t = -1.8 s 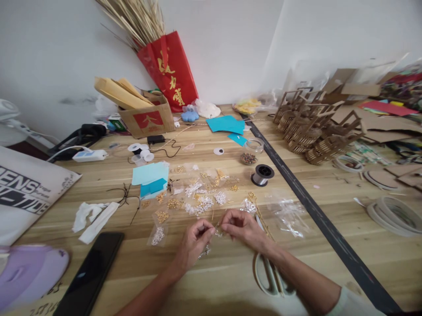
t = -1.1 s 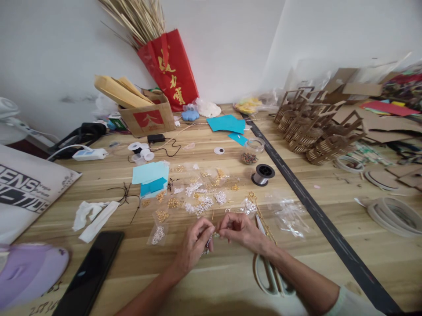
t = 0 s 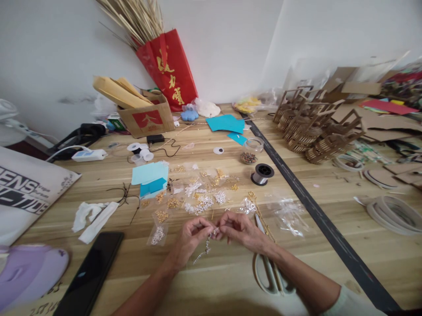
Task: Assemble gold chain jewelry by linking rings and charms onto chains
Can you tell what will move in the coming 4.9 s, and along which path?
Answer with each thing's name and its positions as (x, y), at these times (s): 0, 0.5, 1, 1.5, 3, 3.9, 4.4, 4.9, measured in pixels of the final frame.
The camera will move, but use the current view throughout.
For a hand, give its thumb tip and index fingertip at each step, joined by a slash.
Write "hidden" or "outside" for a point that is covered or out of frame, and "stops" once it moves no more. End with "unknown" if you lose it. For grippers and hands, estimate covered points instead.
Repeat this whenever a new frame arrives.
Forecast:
left hand: (215, 228)/(213, 234) (214, 225)/(213, 232) (216, 230)/(213, 236) (219, 237)/(216, 243) (217, 231)/(215, 237) (219, 231)/(217, 237) (217, 233)/(219, 240) (217, 230)/(215, 238)

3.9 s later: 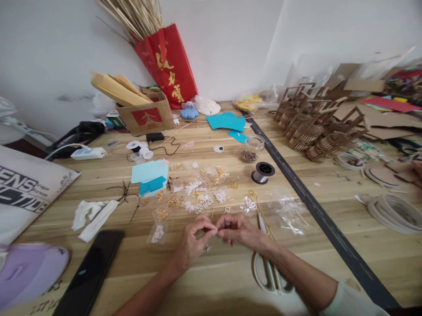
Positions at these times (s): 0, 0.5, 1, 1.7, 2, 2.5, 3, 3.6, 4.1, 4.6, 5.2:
left hand: (219, 230)/(217, 236) (217, 232)/(219, 239) (217, 229)/(216, 237) (216, 226)/(213, 232) (213, 223)/(212, 229) (210, 221)/(210, 227) (214, 225)/(212, 232) (222, 234)/(216, 240) (222, 237)/(218, 242) (224, 238)/(220, 242) (219, 231)/(218, 241)
right hand: (216, 234)/(218, 235) (216, 235)/(220, 236) (217, 234)/(219, 236) (219, 229)/(218, 227) (219, 228)/(219, 229) (218, 226)/(220, 230) (219, 227)/(222, 229) (216, 234)/(216, 235) (218, 233)/(221, 237) (219, 230)/(221, 235) (220, 227)/(222, 232)

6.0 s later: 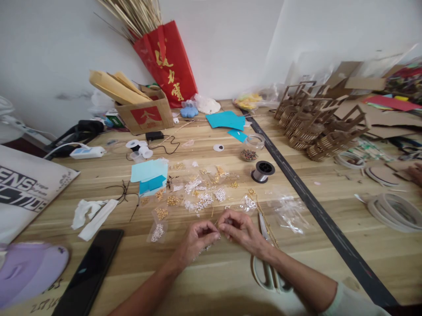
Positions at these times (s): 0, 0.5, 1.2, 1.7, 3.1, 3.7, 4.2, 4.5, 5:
left hand: (222, 235)/(218, 240) (218, 230)/(214, 235) (216, 227)/(211, 232) (218, 230)/(213, 234) (221, 235)/(216, 239) (222, 236)/(214, 239) (224, 239)/(214, 241) (223, 238)/(217, 240) (217, 230)/(216, 237)

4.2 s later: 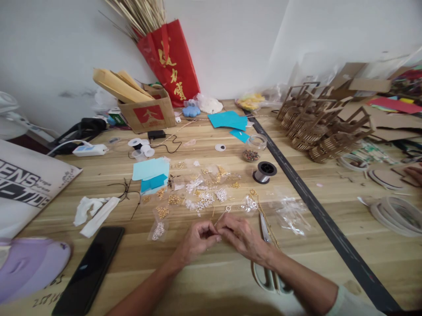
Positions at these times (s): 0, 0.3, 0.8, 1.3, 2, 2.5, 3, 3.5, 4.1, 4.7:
gold chain with charms: (212, 243) (210, 246) (210, 244) (208, 246) (215, 233) (214, 234) (215, 240) (208, 242) (207, 242) (214, 234)
left hand: (225, 239)/(215, 241) (224, 237)/(218, 240) (218, 230)/(217, 237) (221, 236)/(217, 242) (220, 238)/(215, 242) (220, 239)/(218, 248) (221, 235)/(217, 243) (214, 223)/(210, 230) (217, 228)/(212, 233) (215, 234)/(214, 240)
right hand: (220, 230)/(220, 238) (221, 228)/(220, 236) (221, 225)/(221, 231) (220, 228)/(220, 223) (222, 238)/(215, 237) (221, 240)/(212, 240) (222, 229)/(219, 228) (223, 236)/(219, 232) (223, 230)/(217, 232) (222, 236)/(214, 236)

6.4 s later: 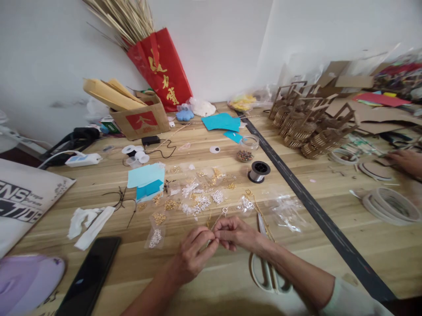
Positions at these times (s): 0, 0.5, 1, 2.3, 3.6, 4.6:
gold chain with charms: (214, 235) (214, 231) (208, 243) (207, 246) stops
left hand: (213, 245)/(222, 244) (214, 238)/(218, 242) (212, 231)/(212, 236) (215, 232)/(212, 238) (217, 238)/(215, 240) (214, 230)/(209, 236)

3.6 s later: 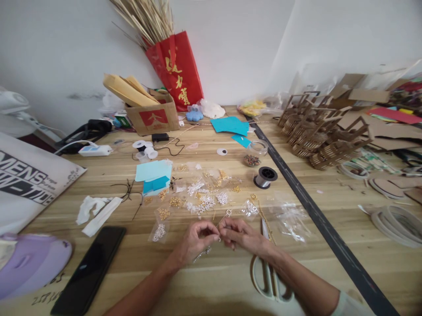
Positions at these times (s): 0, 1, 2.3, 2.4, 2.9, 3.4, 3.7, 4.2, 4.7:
gold chain with charms: (209, 248) (209, 245) (210, 242) (210, 242) (210, 243) (210, 241) (208, 241) (208, 239) (210, 236)
left hand: (222, 237)/(219, 240) (219, 229)/(214, 235) (211, 220)/(212, 224) (212, 219)/(211, 225) (217, 226)/(213, 229) (213, 226)/(211, 226) (211, 224)/(209, 225) (216, 225)/(211, 222) (217, 223)/(214, 224)
right hand: (220, 231)/(223, 238) (218, 231)/(221, 238) (222, 226)/(222, 234) (222, 226)/(222, 233) (220, 227)/(220, 234) (217, 226)/(218, 231) (212, 223)/(215, 229) (215, 217)/(218, 224) (220, 213)/(221, 221)

